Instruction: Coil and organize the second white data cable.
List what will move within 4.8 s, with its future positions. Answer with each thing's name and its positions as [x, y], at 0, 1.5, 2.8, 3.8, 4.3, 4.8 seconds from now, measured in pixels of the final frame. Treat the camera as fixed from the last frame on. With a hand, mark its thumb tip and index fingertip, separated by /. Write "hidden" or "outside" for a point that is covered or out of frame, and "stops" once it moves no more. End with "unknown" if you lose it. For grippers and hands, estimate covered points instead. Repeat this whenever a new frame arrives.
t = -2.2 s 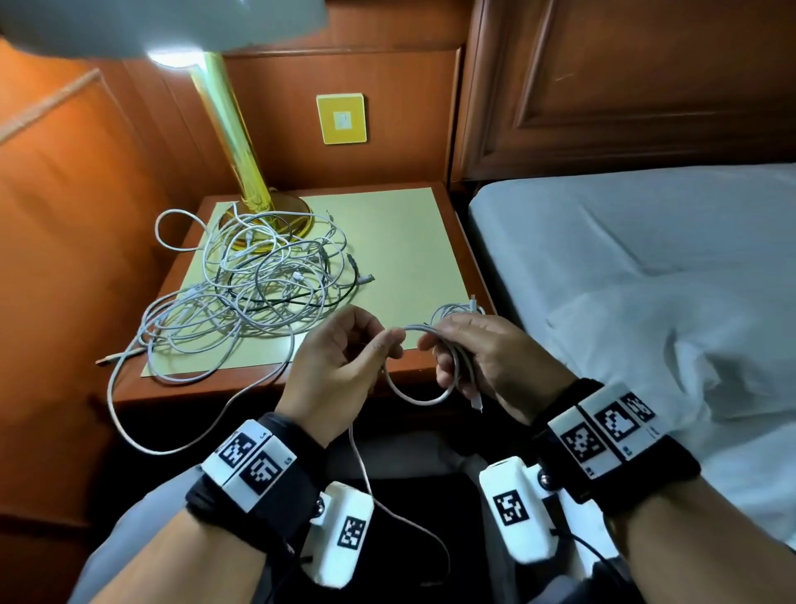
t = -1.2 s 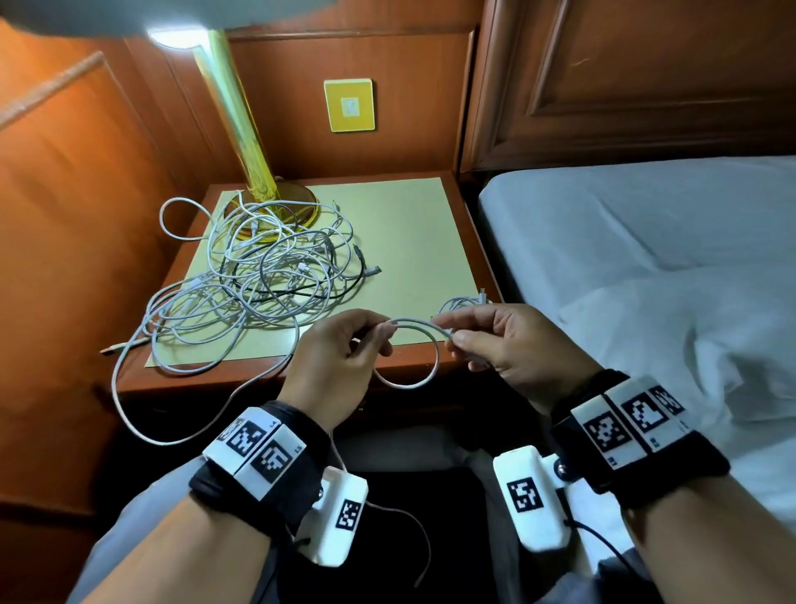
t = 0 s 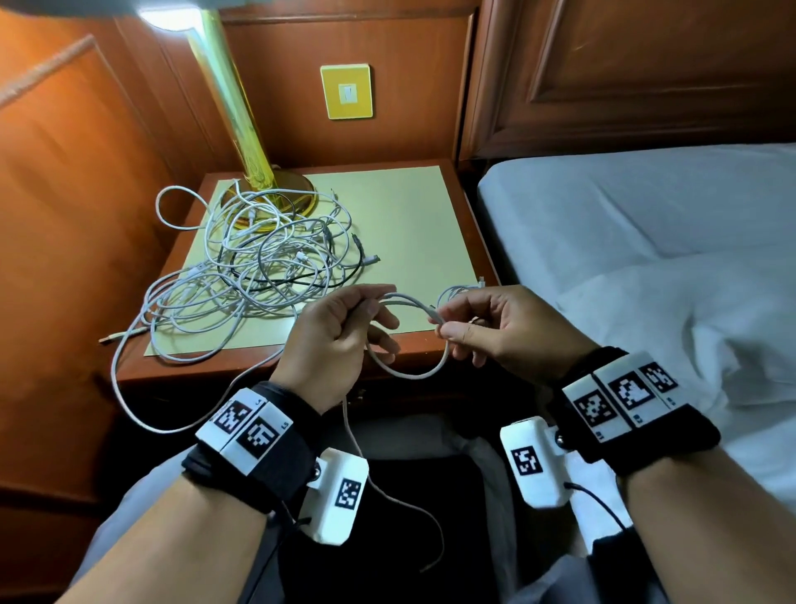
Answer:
white data cable: [409, 336] [423, 352] [428, 323] [428, 329] [432, 333] [423, 322]
left hand: [367, 303]/[393, 292] [392, 311]/[403, 304] [406, 321]/[402, 319] [383, 305]/[395, 301] [420, 324]/[410, 318] [399, 326]/[399, 308]
right hand: [440, 328]/[437, 325] [444, 321]/[442, 346] [451, 297]/[453, 318] [453, 293]/[444, 321] [453, 290]/[442, 316] [437, 291]/[434, 313]

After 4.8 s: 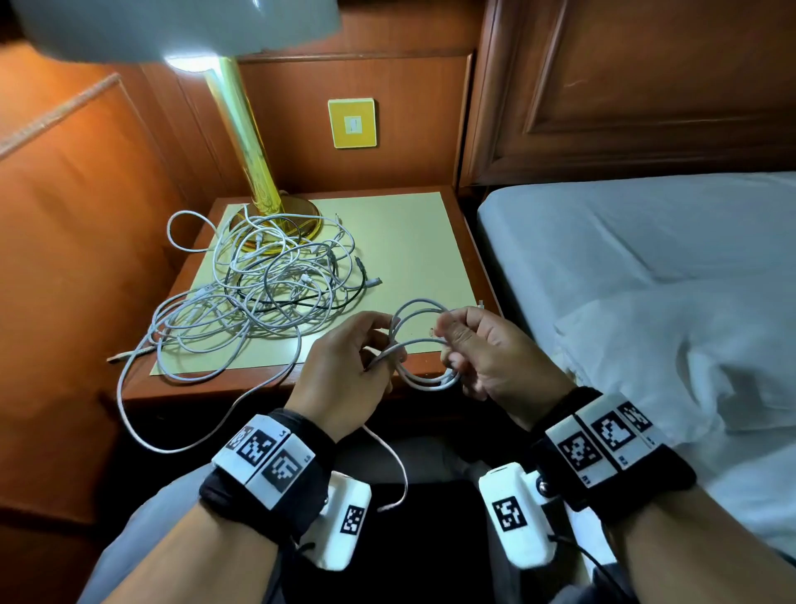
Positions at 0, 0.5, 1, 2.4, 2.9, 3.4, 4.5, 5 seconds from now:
white data cable: [423, 345] [418, 362] [420, 372] [412, 352] [415, 346] [422, 341] [437, 322] [453, 319]
left hand: [399, 348]/[400, 331] [386, 350]/[396, 342] [403, 342]/[404, 338] [381, 314]/[390, 316] [401, 350]/[385, 301] [395, 356]/[422, 320] [395, 340]/[392, 322] [417, 332]/[415, 347]
right hand: [437, 315]/[433, 336] [420, 352]/[408, 334] [433, 340]/[426, 366] [429, 319]/[429, 351] [434, 316]/[433, 346] [443, 312]/[441, 339] [472, 293]/[463, 304] [502, 276]/[494, 288]

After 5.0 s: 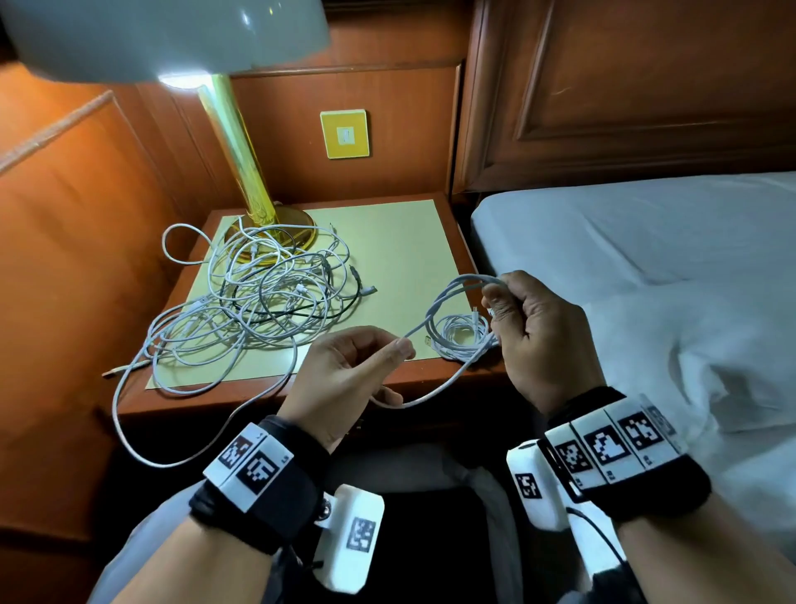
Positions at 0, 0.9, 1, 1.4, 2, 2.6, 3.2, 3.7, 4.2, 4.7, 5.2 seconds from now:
white data cable: [445, 326] [454, 307] [448, 315] [429, 326] [418, 355] [413, 368] [421, 357] [442, 359] [416, 397] [409, 403] [417, 386]
left hand: [410, 340]/[409, 355] [393, 373]/[433, 361] [403, 374]/[445, 361] [430, 369]/[435, 363] [385, 337]/[383, 315] [398, 328]/[410, 337] [390, 321]/[402, 317] [411, 370]/[409, 346] [353, 314]/[366, 330] [349, 323]/[317, 315] [412, 379]/[408, 345]
right hand: [493, 284]/[486, 295] [487, 283]/[463, 301] [475, 292]/[454, 305] [442, 318]/[431, 333] [437, 319]/[434, 351] [419, 324]/[415, 357] [449, 309]/[435, 338] [461, 315]/[458, 349] [414, 346]/[421, 388] [409, 352]/[427, 391] [427, 327]/[442, 373]

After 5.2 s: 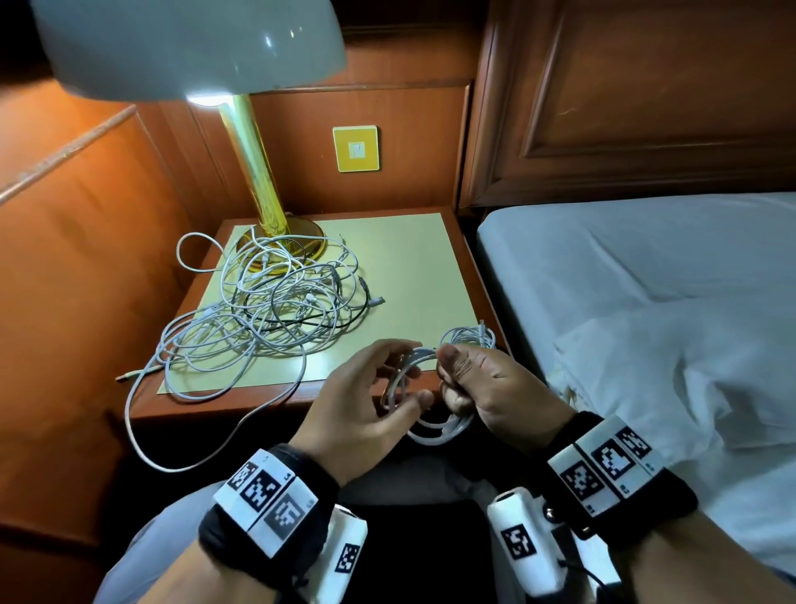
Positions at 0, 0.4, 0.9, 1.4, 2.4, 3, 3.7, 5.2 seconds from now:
white data cable: [427, 396] [419, 381] [413, 382] [418, 363] [400, 354] [415, 345] [416, 333] [428, 291]
left hand: [422, 389]/[418, 356] [403, 346]/[417, 341] [398, 343]/[402, 323] [378, 333]/[391, 319] [378, 344]/[377, 313] [405, 368]/[404, 338] [378, 339]/[380, 320] [412, 297]/[407, 302]
right hand: [438, 339]/[452, 384] [435, 342]/[427, 369] [427, 352]/[413, 357] [445, 338]/[427, 342] [422, 349]/[413, 351] [438, 334]/[436, 344] [431, 339]/[434, 347] [505, 326]/[509, 333]

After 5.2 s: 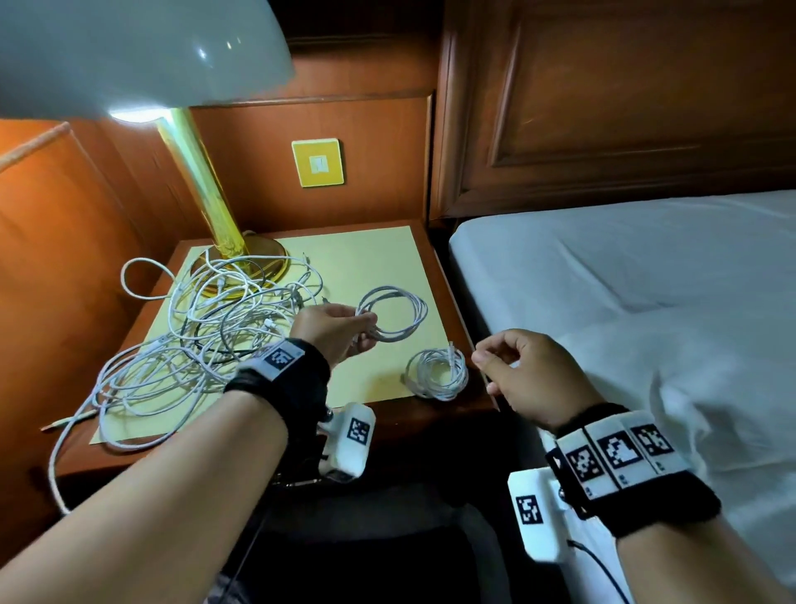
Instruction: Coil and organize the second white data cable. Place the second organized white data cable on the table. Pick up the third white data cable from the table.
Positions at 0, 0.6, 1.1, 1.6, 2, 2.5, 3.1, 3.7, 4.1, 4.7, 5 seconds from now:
white data cable: [392, 313] [425, 321] stops
white data cable: [55, 479] [55, 479] [55, 479] [55, 479] [111, 477] [13, 448] outside outside outside outside outside
left hand: [375, 320]/[370, 326] [418, 306]/[397, 322] [334, 341]/[339, 339] [186, 465]/[173, 458] [207, 460]/[203, 448] [147, 424]/[135, 427] [79, 381]/[83, 413] [108, 398]/[117, 426] [129, 393]/[142, 411] [144, 388]/[122, 352] [155, 384]/[68, 298]
right hand: [473, 350]/[478, 357] [462, 354]/[468, 360] [456, 367]/[459, 366] [313, 430]/[315, 429] [230, 446]/[234, 402] [223, 415]/[230, 393] [177, 351]/[187, 340] [190, 330]/[236, 271] [216, 313]/[218, 292] [234, 274]/[211, 253] [186, 353]/[163, 347]

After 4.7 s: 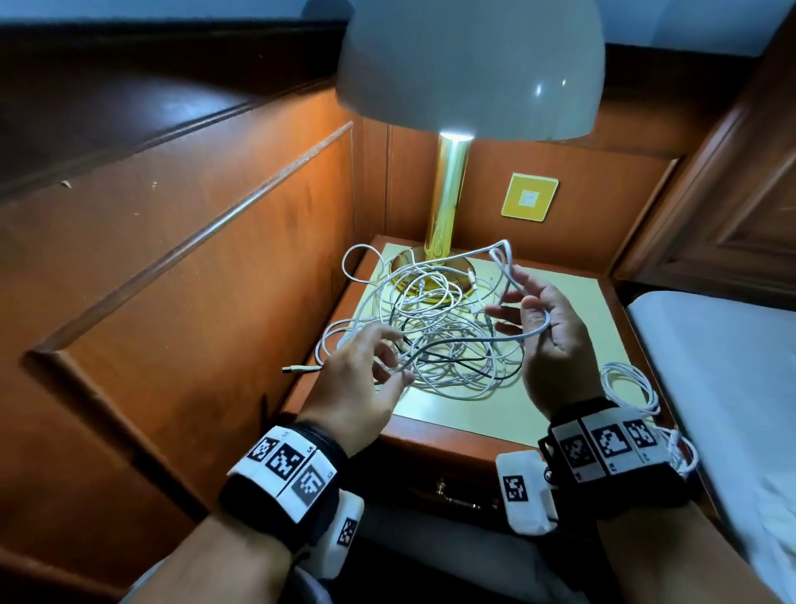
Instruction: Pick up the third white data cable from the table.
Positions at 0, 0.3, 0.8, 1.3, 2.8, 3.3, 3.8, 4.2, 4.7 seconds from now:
white data cable: [473, 339] [449, 363] [436, 337] [408, 295] [398, 293] [390, 302] [393, 354] [377, 326] [377, 329]
left hand: [410, 372]/[404, 335] [417, 371]/[404, 282] [392, 331]/[411, 317] [373, 299]/[392, 291] [305, 294]/[327, 284] [301, 299]/[323, 295] [346, 324]/[357, 333] [327, 292]/[340, 309] [306, 292]/[333, 308]
right hand: [529, 299]/[510, 273] [473, 357]/[448, 344] [467, 367]/[471, 331] [447, 362]/[462, 311] [505, 319]/[524, 303] [510, 309]/[530, 307] [444, 362]/[457, 373] [443, 381]/[433, 389] [446, 383]/[437, 379]

